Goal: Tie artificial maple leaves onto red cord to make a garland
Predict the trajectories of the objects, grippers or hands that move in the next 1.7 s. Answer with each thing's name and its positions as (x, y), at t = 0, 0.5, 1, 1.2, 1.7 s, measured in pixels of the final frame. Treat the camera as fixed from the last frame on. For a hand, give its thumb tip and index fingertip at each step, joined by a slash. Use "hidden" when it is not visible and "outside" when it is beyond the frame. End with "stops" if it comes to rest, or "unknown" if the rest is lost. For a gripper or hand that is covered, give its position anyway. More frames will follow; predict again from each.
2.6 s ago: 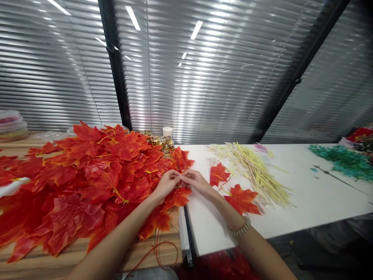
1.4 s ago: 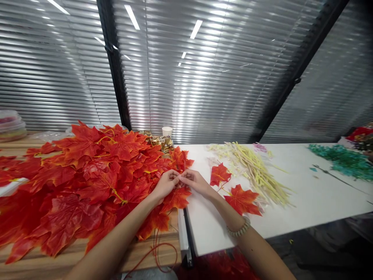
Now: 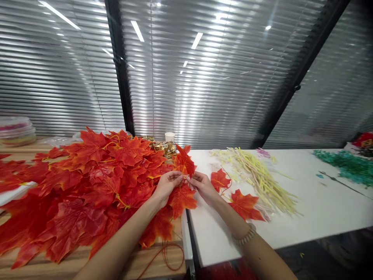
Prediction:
red artificial maple leaf sprig: (185, 163) (194, 167) (193, 166) (198, 166) (193, 165)

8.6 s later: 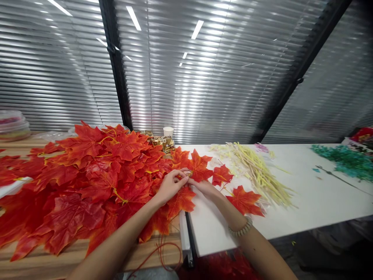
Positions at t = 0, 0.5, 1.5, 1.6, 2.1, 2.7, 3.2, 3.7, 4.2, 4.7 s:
red artificial maple leaf sprig: (198, 166) (198, 166) (200, 167) (199, 165) (194, 165) (178, 164) (182, 162) (182, 156) (191, 159) (196, 164)
left hand: (190, 178)/(187, 181) (189, 178)/(187, 181) (188, 175)/(188, 177) (187, 174)/(187, 176) (184, 170)/(183, 173) (174, 163)/(174, 167) (178, 165)/(176, 166) (180, 167)/(178, 165) (184, 171)/(184, 171) (184, 173)/(185, 173)
right hand: (186, 178)/(185, 183) (189, 180)/(185, 180) (188, 176)/(185, 174) (189, 176)/(185, 171) (183, 177)/(181, 173) (185, 177)/(182, 173) (188, 177)/(181, 171) (188, 182)/(179, 168) (183, 177)/(181, 175) (184, 175)/(182, 173)

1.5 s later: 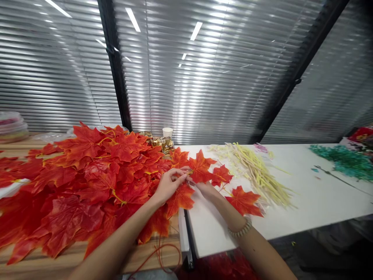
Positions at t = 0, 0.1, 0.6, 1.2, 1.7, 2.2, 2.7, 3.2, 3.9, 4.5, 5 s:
red artificial maple leaf sprig: (199, 167) (198, 166) (193, 166) (177, 165) (181, 163) (181, 157) (190, 160) (195, 164) (198, 166) (200, 164) (201, 164)
red cord: (159, 248) (159, 248) (157, 251) (157, 248) (158, 245) (156, 246) (157, 250) (159, 250) (163, 246) (178, 240) (182, 237)
left hand: (187, 175)/(187, 178) (187, 174)/(186, 177) (183, 171)/(182, 174) (173, 164)/(173, 168) (177, 166)/(175, 166) (179, 168)/(178, 166) (183, 172)/(183, 172) (183, 174)/(185, 173) (186, 175)/(186, 177) (187, 177)/(187, 177) (187, 176)/(189, 175)
right hand: (188, 177)/(184, 175) (188, 176)/(185, 172) (182, 178)/(180, 174) (184, 178)/(181, 174) (187, 178)/(180, 171) (187, 182)/(178, 169) (182, 178)/(181, 176) (184, 176)/(181, 174) (184, 179)/(184, 177) (188, 181)/(188, 182) (188, 178)/(186, 181)

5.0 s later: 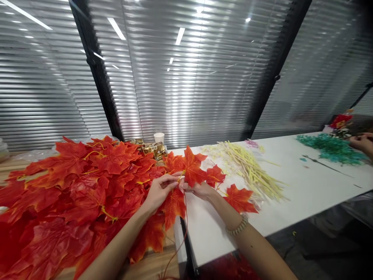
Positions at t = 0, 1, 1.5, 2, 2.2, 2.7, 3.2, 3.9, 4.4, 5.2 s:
red artificial maple leaf sprig: (192, 168) (187, 164) (178, 161) (180, 162) (181, 162) (181, 162) (182, 164) (181, 163) stops
right hand: (180, 184)/(179, 187) (180, 181)/(185, 188) (181, 180)/(184, 178) (179, 182)/(181, 183) (179, 183)/(182, 186) (179, 183)/(182, 185) (179, 183)/(182, 187) (180, 183)/(185, 181) stops

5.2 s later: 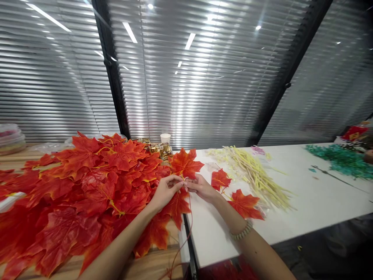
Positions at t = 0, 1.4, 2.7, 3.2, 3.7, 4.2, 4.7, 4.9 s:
right hand: (185, 185)/(189, 183) (184, 185)/(189, 182) (183, 184)/(185, 188) stops

